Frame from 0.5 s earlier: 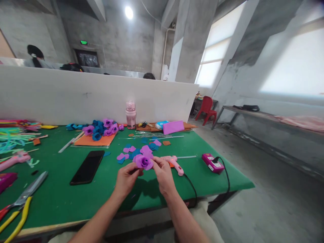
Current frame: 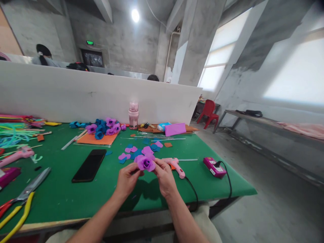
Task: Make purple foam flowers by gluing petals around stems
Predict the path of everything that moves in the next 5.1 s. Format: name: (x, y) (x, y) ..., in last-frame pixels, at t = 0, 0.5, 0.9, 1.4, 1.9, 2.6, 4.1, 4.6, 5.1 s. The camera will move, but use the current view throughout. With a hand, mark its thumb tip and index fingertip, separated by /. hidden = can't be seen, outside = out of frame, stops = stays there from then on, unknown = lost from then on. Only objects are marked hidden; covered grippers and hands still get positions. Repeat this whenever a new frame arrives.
left hand: (142, 170)/(146, 170) (144, 170)/(147, 171) (144, 170)/(147, 171) (148, 170)/(147, 170) (144, 165)/(143, 164) (142, 165)/(141, 165) (143, 164)/(142, 165) (143, 164)/(142, 164) (146, 166)/(145, 163)
right hand: (150, 162)/(146, 159) (150, 162)/(146, 159) (151, 162)/(147, 159) (145, 167)/(144, 160) (147, 165)/(145, 160) (145, 167)/(145, 161) (145, 165)/(146, 162) (146, 165)/(147, 161) (148, 164)/(150, 163)

